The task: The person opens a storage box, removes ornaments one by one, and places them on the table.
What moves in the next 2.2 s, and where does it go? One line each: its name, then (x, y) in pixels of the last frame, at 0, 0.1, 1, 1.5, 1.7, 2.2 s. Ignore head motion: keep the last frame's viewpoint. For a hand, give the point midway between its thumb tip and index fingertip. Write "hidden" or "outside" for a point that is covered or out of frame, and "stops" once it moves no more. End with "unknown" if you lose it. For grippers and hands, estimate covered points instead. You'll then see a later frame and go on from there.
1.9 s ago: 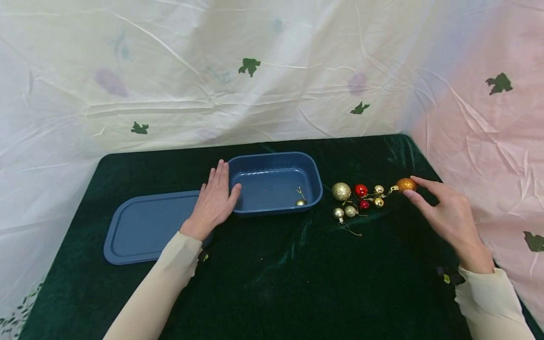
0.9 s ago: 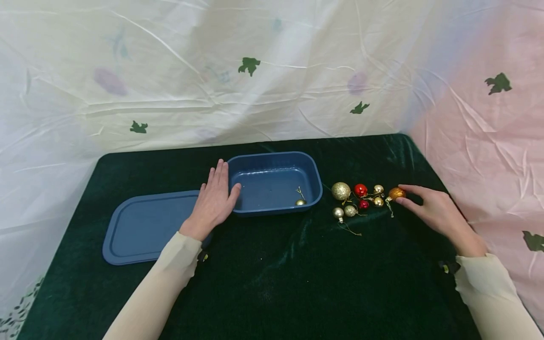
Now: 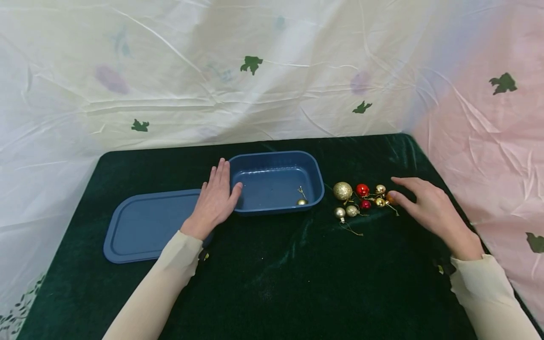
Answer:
right hand: (391, 187) (387, 185) (318, 188) (301, 192) (299, 195) (296, 198)

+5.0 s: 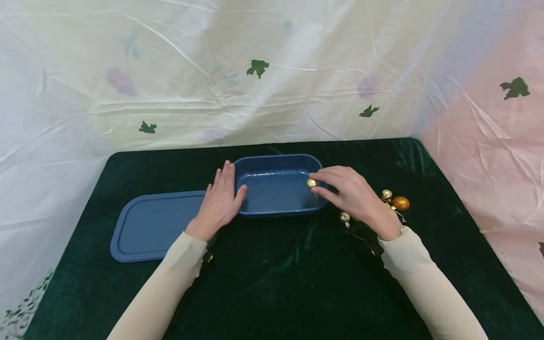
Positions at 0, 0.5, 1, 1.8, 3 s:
small pale gold ball ornament: (312, 182) (333, 182) (355, 187) (371, 207) (359, 230)
right hand: (313, 185) (336, 186) (356, 189) (371, 211) (358, 231)

